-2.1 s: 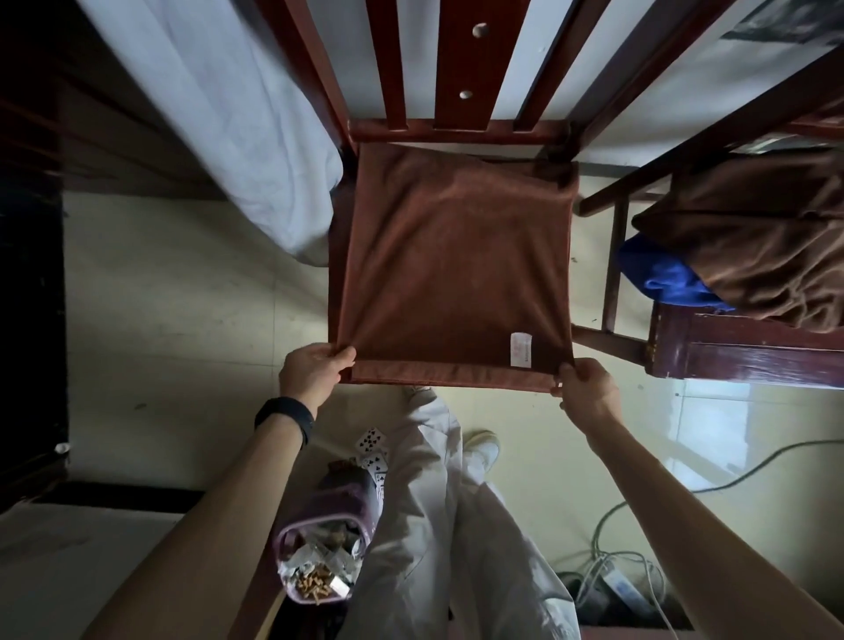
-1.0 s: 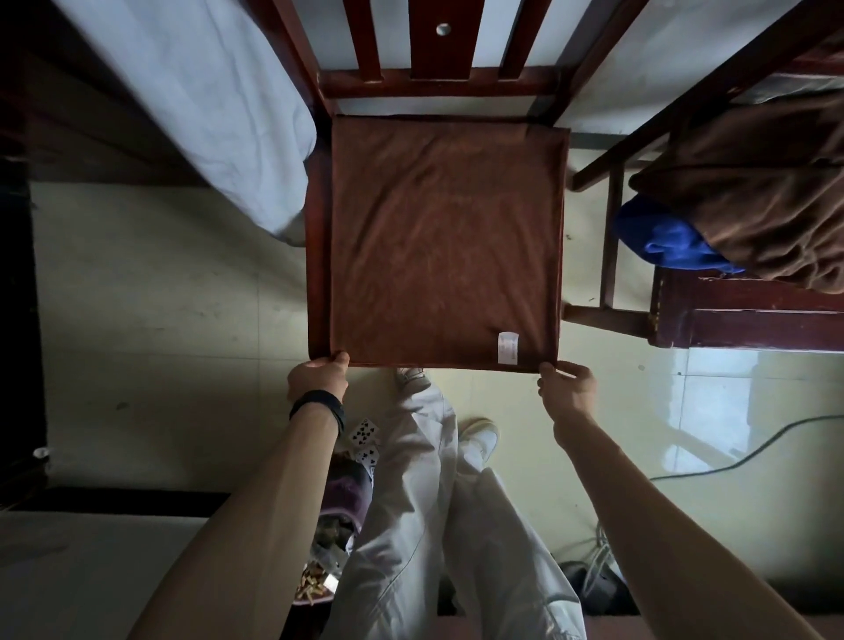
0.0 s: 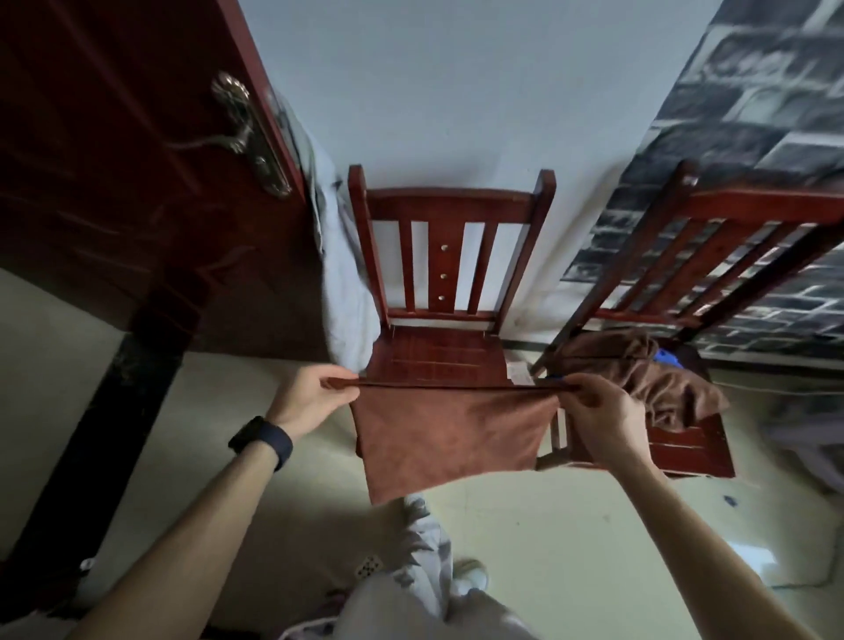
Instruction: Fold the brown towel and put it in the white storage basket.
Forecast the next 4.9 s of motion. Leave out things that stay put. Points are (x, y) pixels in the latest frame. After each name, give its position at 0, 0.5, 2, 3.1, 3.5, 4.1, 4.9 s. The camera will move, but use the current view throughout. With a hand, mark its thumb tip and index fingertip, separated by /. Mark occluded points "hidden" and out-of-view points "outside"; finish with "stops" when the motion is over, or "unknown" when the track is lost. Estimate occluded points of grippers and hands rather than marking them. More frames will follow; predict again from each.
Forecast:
brown towel with white label: (448, 429) (461, 404) (430, 386) (432, 404) stops
left hand: (358, 391)/(358, 377) (344, 388)/(334, 387) (342, 426)/(349, 425) (382, 368)/(378, 371) (376, 372)/(373, 376) (377, 371)/(371, 373) (407, 406)/(397, 381)
right hand: (561, 394)/(562, 377) (587, 415)/(584, 397) (521, 435)/(519, 432) (498, 387)/(498, 384) (495, 383)/(495, 381) (495, 383)/(495, 382) (469, 404)/(475, 390)

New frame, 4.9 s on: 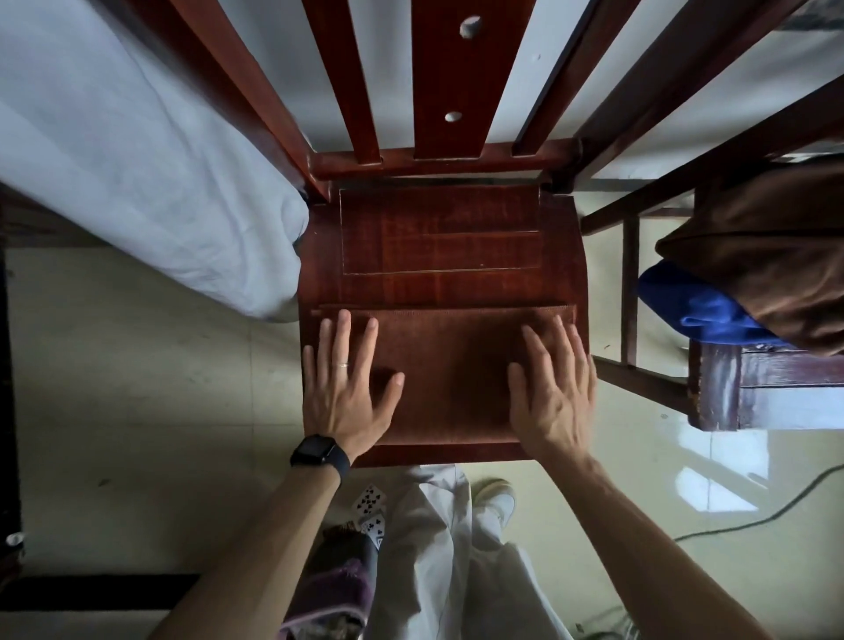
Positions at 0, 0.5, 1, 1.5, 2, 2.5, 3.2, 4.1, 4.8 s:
brown towel with white label: (446, 375) (458, 378) (461, 355) (456, 355) (472, 481) (465, 422) (461, 388) (462, 379) (459, 385)
left hand: (394, 375)/(366, 324) (394, 360)/(389, 305) (435, 393)/(434, 347) (421, 473)/(420, 473) (408, 591)/(408, 581) (395, 408)/(387, 407) (399, 327)/(388, 336) (448, 396)/(432, 340) (409, 375)/(397, 365)
right hand: (519, 366)/(529, 331) (529, 400)/(562, 357) (528, 492)/(556, 472) (540, 466)/(552, 470) (565, 600)/(566, 601) (547, 409)/(553, 403) (524, 323)/(526, 326) (473, 395)/(498, 347) (508, 380)/(522, 367)

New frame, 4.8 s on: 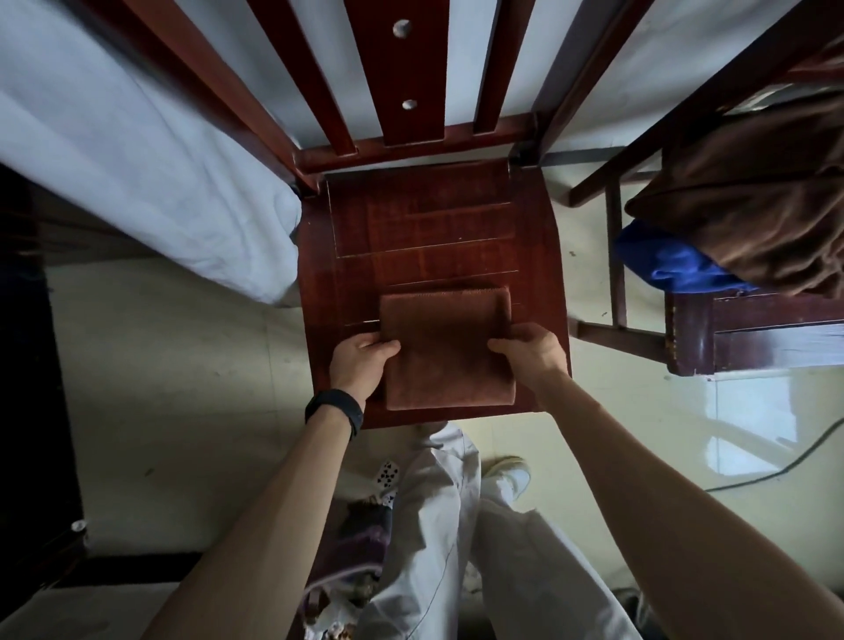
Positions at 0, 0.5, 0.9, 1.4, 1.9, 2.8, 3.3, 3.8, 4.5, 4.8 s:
brown towel with white label: (447, 348) (515, 408) outside hidden hidden hidden outside outside outside outside
left hand: (400, 341)/(390, 334) (464, 389)/(461, 358) outside unknown
right hand: (490, 340)/(505, 328) (573, 425)/(578, 392) outside unknown

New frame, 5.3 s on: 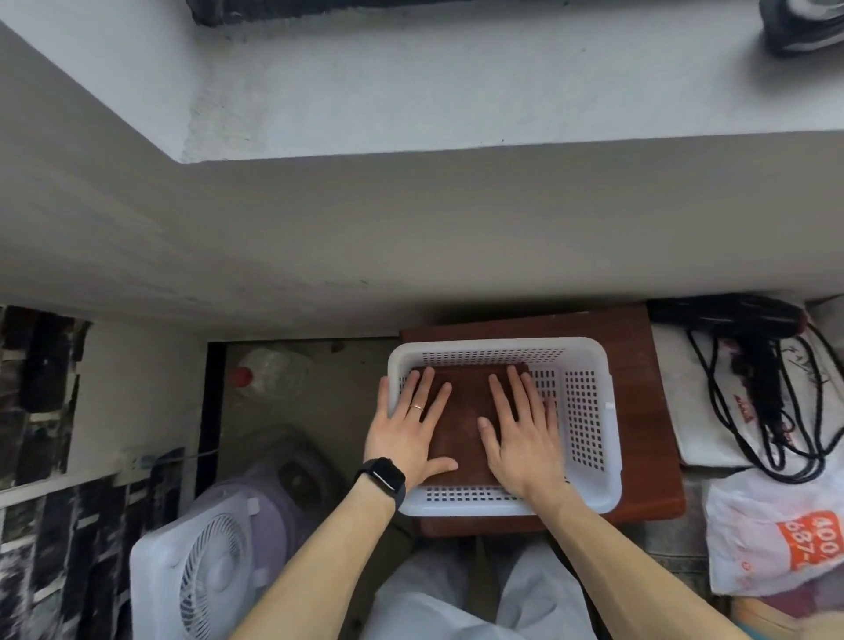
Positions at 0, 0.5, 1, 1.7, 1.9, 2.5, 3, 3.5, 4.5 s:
left hand: (459, 453)/(443, 377) (463, 443)/(449, 371) (436, 479)/(423, 437) outside outside outside outside outside outside
right hand: (486, 418)/(498, 378) (482, 410)/(496, 372) (502, 447)/(497, 410) outside outside outside outside outside outside

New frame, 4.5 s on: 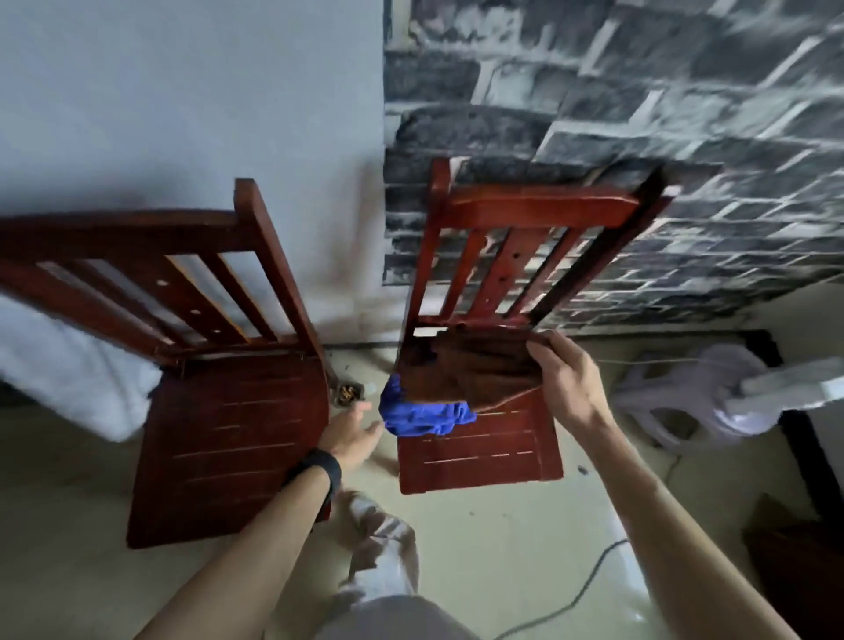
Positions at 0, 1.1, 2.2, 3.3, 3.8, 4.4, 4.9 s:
brown towel with small side tag: (475, 367) (436, 606) (288, 559) (294, 597) (206, 599) (161, 594) (155, 610)
left hand: (379, 423)/(368, 406) outside (206, 614)/(316, 571) (88, 573)/(100, 574) (38, 626)/(16, 591) outside outside
right hand: (532, 345)/(520, 352) (636, 598)/(687, 499) (361, 569)/(366, 546) (485, 544)/(475, 526) (393, 535)/(390, 508) (327, 612)/(318, 586) (309, 543)/(304, 527)

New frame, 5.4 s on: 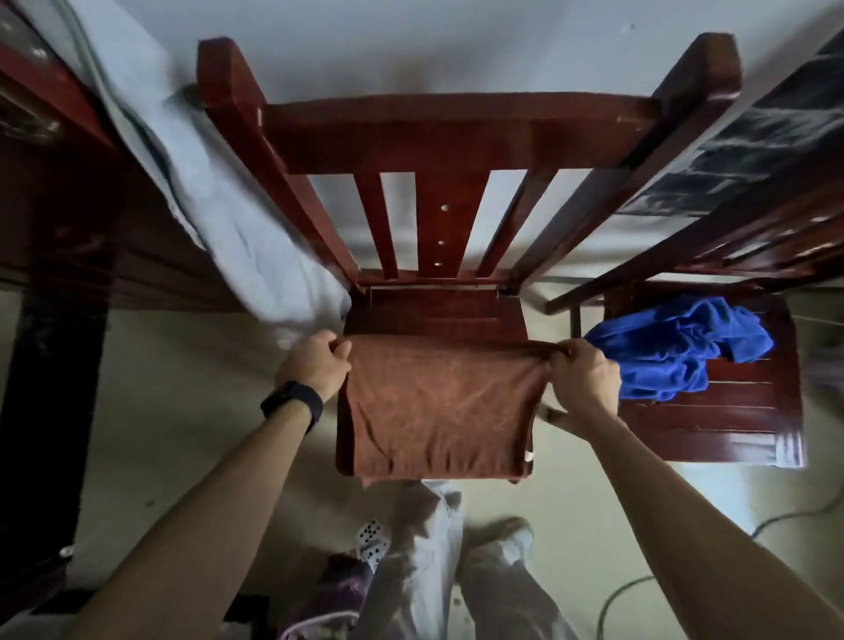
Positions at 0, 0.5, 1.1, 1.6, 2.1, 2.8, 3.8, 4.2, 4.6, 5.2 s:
brown towel with small side tag: (442, 406) (438, 381) (438, 378) (441, 391) (441, 392) (469, 466) (542, 561) (522, 572) (471, 551) (460, 381)
left hand: (346, 343)/(340, 359) (368, 376)/(356, 360) (362, 438)/(354, 442) (358, 470)/(355, 477) (363, 474)/(361, 481) (347, 483)/(346, 468) (300, 528)/(287, 528) (300, 555)/(276, 558) (280, 544)/(263, 537) (276, 406)/(268, 406)
right hand: (563, 355)/(556, 347) (516, 376)/(532, 357) (510, 449)/(518, 454) (522, 474)/(525, 480) (519, 476)/(521, 480) (598, 497)/(597, 475) (823, 573)/(815, 550) (755, 559)/(748, 543) (678, 559)/(679, 531) (651, 400)/(648, 390)

